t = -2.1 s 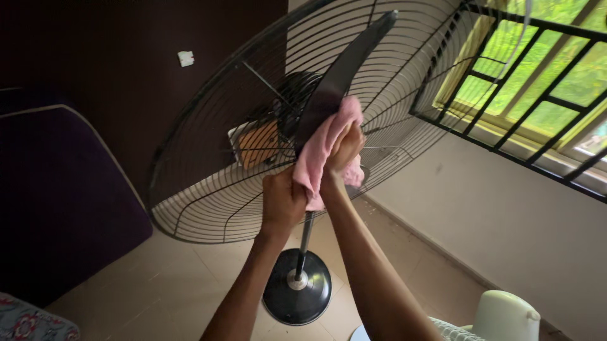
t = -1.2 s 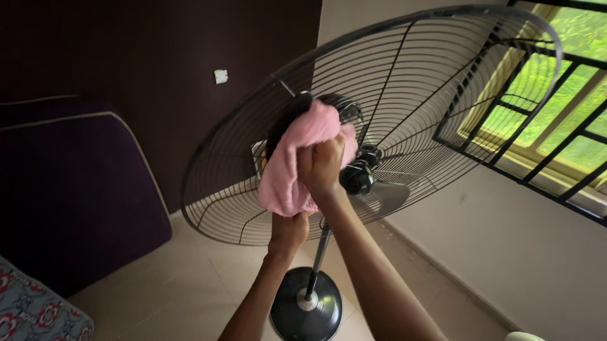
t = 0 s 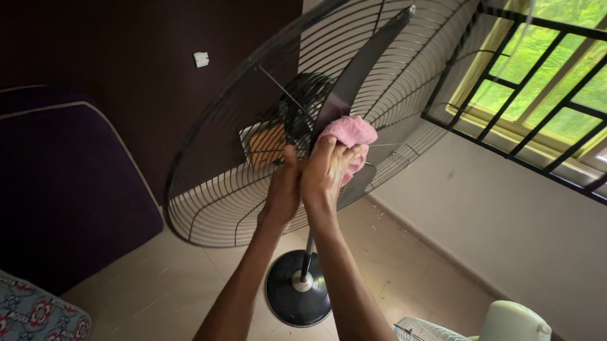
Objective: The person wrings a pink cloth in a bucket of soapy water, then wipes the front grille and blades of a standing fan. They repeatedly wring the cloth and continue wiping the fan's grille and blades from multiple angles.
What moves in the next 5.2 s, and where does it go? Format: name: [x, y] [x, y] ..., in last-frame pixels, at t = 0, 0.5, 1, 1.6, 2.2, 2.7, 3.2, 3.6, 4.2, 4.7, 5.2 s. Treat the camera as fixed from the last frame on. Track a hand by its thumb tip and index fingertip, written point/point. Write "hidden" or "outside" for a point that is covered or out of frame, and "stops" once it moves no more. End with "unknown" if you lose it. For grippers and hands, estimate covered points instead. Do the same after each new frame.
pink cloth: [349, 137] [343, 126] [335, 198] [324, 205] [292, 178] [321, 156] [327, 173] [345, 160] [388, 107] [429, 72] [427, 76]
black two-blade fan propeller: [337, 150] [344, 153] [339, 155] [344, 153] [344, 153] [353, 153] [349, 156] [353, 158] [359, 162] [365, 162] [370, 150]
left hand: [285, 150]/[316, 175] [317, 172]/[321, 162] [299, 186]/[317, 183] [322, 209]/[309, 182] [271, 169]/[295, 163] [306, 148]/[332, 150] [313, 139]/[335, 123] [335, 121]/[357, 104] [388, 80]/[405, 68] [451, 90]/[446, 27] [441, 82]/[456, 30]
right hand: [330, 139]/[340, 135] [307, 144]/[315, 133] [331, 201]/[335, 187] [315, 222]/[319, 213] [329, 165]/[354, 152] [341, 175]/[367, 129] [329, 167]/[367, 130] [332, 166]/[369, 133] [329, 169]/[356, 138] [328, 171]/[363, 136] [337, 141]/[374, 115]

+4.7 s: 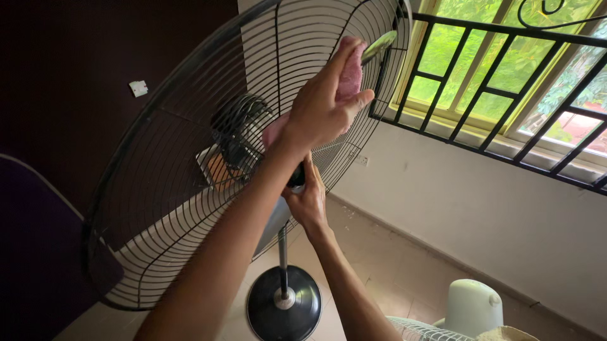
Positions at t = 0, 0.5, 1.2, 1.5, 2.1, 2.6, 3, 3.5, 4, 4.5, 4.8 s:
pink cloth: [347, 81] [347, 84] [345, 95] [348, 76] [380, 76] [321, 54] [340, 53] [304, 65] [270, 71] [209, 141] [186, 178]
black two-blade fan propeller: [298, 176] [301, 164] [291, 159] [289, 159] [285, 155] [302, 153] [301, 157] [291, 174] [290, 171] [288, 156] [288, 172]
left hand: [370, 94]/[353, 38] [360, 88]/[362, 40] [372, 47]/[388, 29] [382, 20]/[407, 16] [411, 49]/[404, 60] [398, 79]/[400, 69] [367, 109]/[365, 104] [354, 108]/[367, 103] [339, 109]/[351, 83] [267, 148]/[265, 121] [222, 192]/[229, 169]
right hand: [278, 185]/[306, 146] [281, 155]/[312, 125] [274, 159]/[321, 122] [288, 165]/[321, 121] [283, 169]/[308, 122] [275, 165]/[294, 134] [277, 159]/[290, 134] [275, 167]/[286, 144] [270, 175]/[275, 157] [272, 173]/[290, 139] [276, 185]/[290, 144]

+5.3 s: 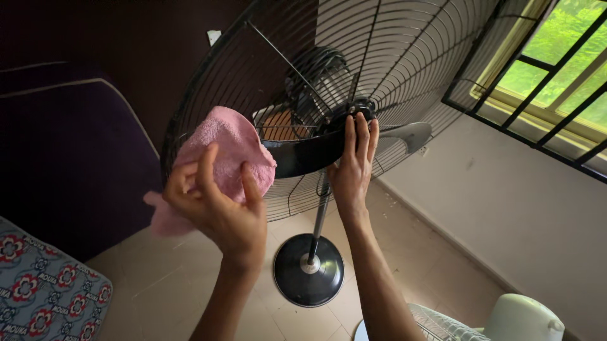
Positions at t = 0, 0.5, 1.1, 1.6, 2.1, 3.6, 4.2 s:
pink cloth: [223, 161] [231, 133] [245, 117] [265, 94] [288, 74] [274, 91] [231, 136]
left hand: [246, 165]/[212, 147] [233, 141]/[193, 121] [226, 119]/[230, 101] [240, 96]/[255, 75] [263, 64]/[273, 52] [246, 88]/[256, 81] [209, 133]/[232, 133]
right hand: [337, 158]/[349, 115] [337, 156]/[344, 120] [332, 156]/[347, 120] [336, 156]/[349, 119] [333, 153]/[351, 118] [329, 152]/[348, 116] [279, 138]/[277, 123]

